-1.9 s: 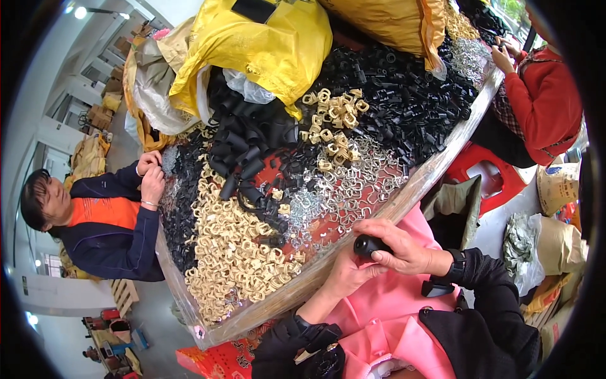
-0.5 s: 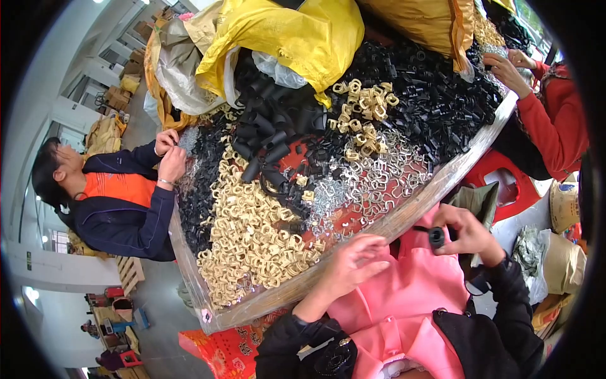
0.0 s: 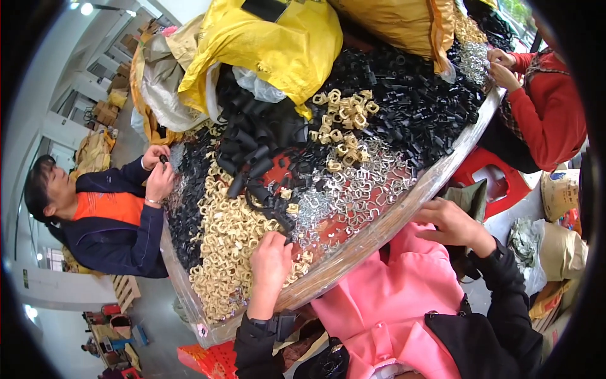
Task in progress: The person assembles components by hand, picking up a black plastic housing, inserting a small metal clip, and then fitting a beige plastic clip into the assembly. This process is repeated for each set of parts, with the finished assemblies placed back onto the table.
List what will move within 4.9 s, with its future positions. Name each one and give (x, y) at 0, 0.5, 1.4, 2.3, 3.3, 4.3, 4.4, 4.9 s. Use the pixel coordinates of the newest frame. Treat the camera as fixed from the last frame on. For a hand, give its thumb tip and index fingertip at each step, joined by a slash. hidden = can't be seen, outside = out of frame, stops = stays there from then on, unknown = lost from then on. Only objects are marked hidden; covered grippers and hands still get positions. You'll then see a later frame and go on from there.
black plastic housing with stem: hidden (271, 250) (282, 267) (324, 243) (344, 237) (357, 257) (354, 245) (347, 237)
left hand: (287, 244)/(280, 241) (258, 257)/(260, 248) (297, 265)/(294, 252) (341, 232)/(337, 232) (333, 237)/(343, 223) (353, 254)/(363, 242) (347, 254)/(358, 240) (340, 244)/(347, 231)
right hand: (417, 233)/(415, 221) (359, 203)/(362, 200) (352, 196)/(352, 192) (344, 229)/(345, 236) (359, 240)/(360, 233) (363, 260)/(361, 252) (363, 256)/(362, 249) (376, 178)/(374, 169)

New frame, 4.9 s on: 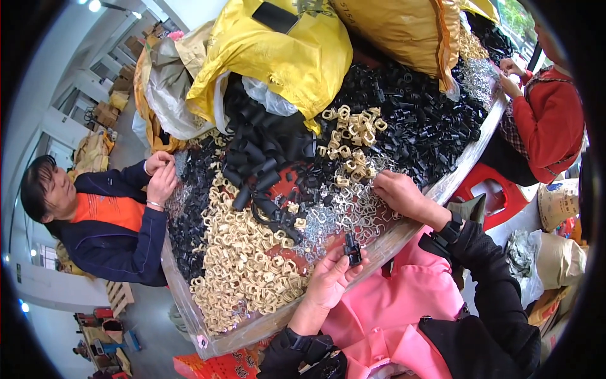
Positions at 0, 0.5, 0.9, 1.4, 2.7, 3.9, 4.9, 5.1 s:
small metal clip: hidden (373, 202) (363, 229) (365, 246) hidden (354, 248) hidden hidden
left hand: (345, 258)/(352, 245) (341, 252)/(347, 238) (342, 252)/(347, 237) (337, 259)/(348, 244) (356, 260)/(364, 249) (346, 255)/(350, 242) (349, 263)/(353, 253) (351, 258)/(356, 250)
right hand: (379, 193)/(377, 184) (377, 199)/(378, 197) (368, 225)/(369, 220) (370, 246)/(370, 248) (373, 265)/(377, 260) (369, 243)/(370, 243) (386, 227)/(396, 213) (418, 181)/(424, 177)

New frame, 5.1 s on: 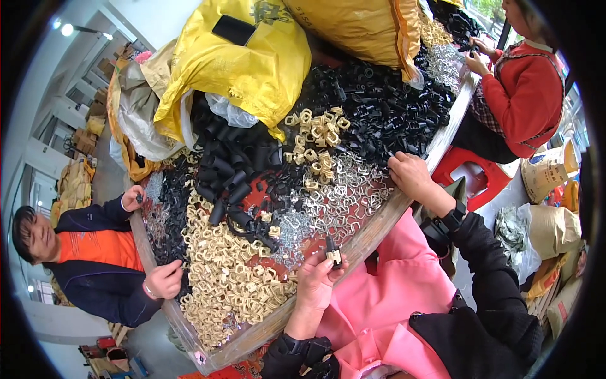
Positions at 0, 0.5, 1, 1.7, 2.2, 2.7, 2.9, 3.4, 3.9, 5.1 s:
black plastic housing with stem: (332, 253) (328, 251) (335, 246) (341, 250) (323, 256) (260, 276) (260, 275) (275, 267) (272, 265) (320, 269)
black cylindrical sleeve: (240, 216) (240, 216) (240, 216) (240, 216) (240, 216) (240, 216) (237, 217) (283, 221) (272, 220) (336, 258)
beige plastic clip: (333, 257) (330, 255) (337, 251) (329, 257) (323, 262) (262, 280) (263, 280) (277, 271) (274, 269) hidden
black plastic lever: hidden hidden (349, 244) (360, 267) hidden hidden hidden hidden hidden hidden
left hand: (328, 259)/(334, 250) (325, 259)/(329, 249) (331, 256)/(335, 245) (333, 255)/(344, 247) (314, 262)/(325, 253) (255, 283)/(259, 274) (255, 282)/(259, 273) (269, 271)/(273, 261) (266, 271)/(270, 262) (316, 268)/(320, 253)
right hand: (390, 174)/(396, 169) (391, 166)/(393, 161) (357, 241)/(348, 236) (347, 261)/(343, 243) (340, 257)/(331, 243) (251, 214)/(252, 202) (248, 223)/(245, 207) (296, 207)/(290, 188) (286, 231)/(278, 209) (351, 257)/(340, 259)

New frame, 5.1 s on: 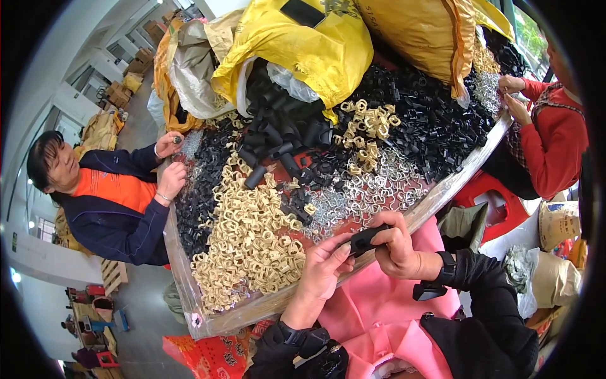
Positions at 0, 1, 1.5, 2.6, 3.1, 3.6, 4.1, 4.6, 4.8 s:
black cylindrical sleeve: (371, 238) (367, 239) (392, 242) (468, 237) (475, 242) hidden hidden hidden hidden
left hand: (347, 246)/(352, 234) (345, 236)/(342, 217) (359, 239)/(355, 220) (345, 235)/(347, 225) (342, 233)/(345, 223) (324, 212)/(322, 200) (364, 121)/(359, 106) (377, 99)/(374, 86) (354, 110)/(352, 107)
right hand: (381, 243)/(374, 240) (373, 250)/(359, 227) (382, 254)/(369, 227) (479, 212)/(450, 215) (483, 221)/(465, 218) (453, 250)/(451, 238) (419, 188)/(415, 175) (434, 162)/(432, 156) (422, 176)/(419, 169)

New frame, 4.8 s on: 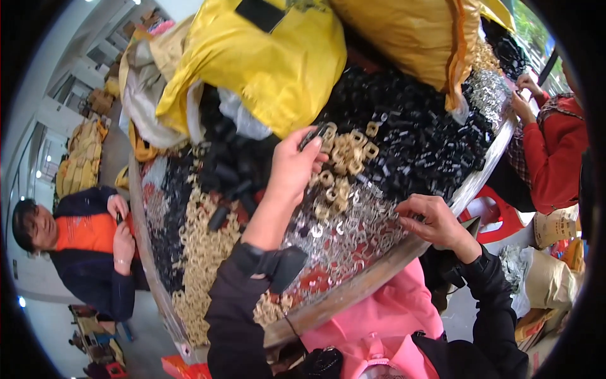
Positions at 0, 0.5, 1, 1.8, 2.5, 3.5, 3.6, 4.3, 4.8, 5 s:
black plastic housing with stem: (312, 138) (269, 282) (281, 295) (324, 277) (352, 288) (331, 270) (332, 270) (349, 292) (340, 283) (340, 286)
left hand: (321, 142)/(320, 136) (274, 287)/(278, 278) (297, 297)/(296, 290) (323, 280)/(333, 267) (345, 288)/(358, 277) (322, 276)/(331, 266) (323, 276)/(332, 266) (332, 297)/(350, 282) (326, 290)/(341, 277) (328, 292)/(342, 279)
right hand: (402, 221)/(399, 213) (326, 279)/(327, 273) (320, 272)/(321, 265) (339, 279)/(344, 284) (360, 295)/(365, 292) (363, 249)/(367, 252) (362, 253)/(366, 258) (361, 286)/(363, 297) (360, 287)/(358, 281) (361, 297)/(356, 289)

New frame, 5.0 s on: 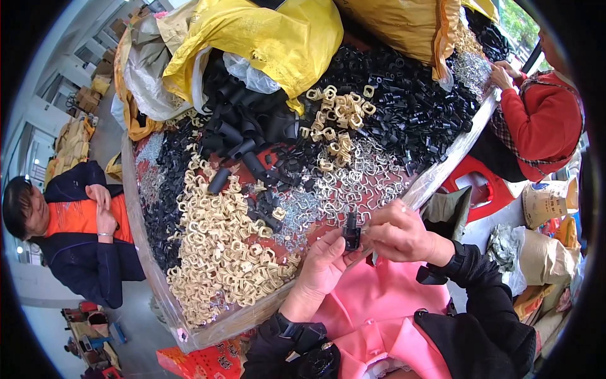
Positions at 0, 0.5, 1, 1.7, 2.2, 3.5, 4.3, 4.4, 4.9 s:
black plastic housing with stem: (351, 233) (362, 244) (358, 237) (361, 243) (359, 246) (358, 247) (348, 245) (342, 242) (327, 207)
small metal clip: hidden hidden hidden hidden hidden (360, 249) (350, 246) (344, 244) (329, 210)
left hand: (339, 240)/(352, 227) (351, 249)/(361, 236) (350, 246)/(357, 232) (353, 249)/(361, 237) (352, 251)/(360, 237) (349, 253)/(357, 241) (340, 253)/(348, 244) (335, 250)/(342, 242) (325, 219)/(328, 213)
right hand: (373, 244)/(369, 233) (366, 267)/(359, 247) (370, 265)/(365, 245) (365, 269)/(360, 244) (372, 270)/(363, 249) (370, 246)/(369, 246) (374, 254)/(373, 244) (377, 235)/(375, 226) (349, 165)/(346, 156)

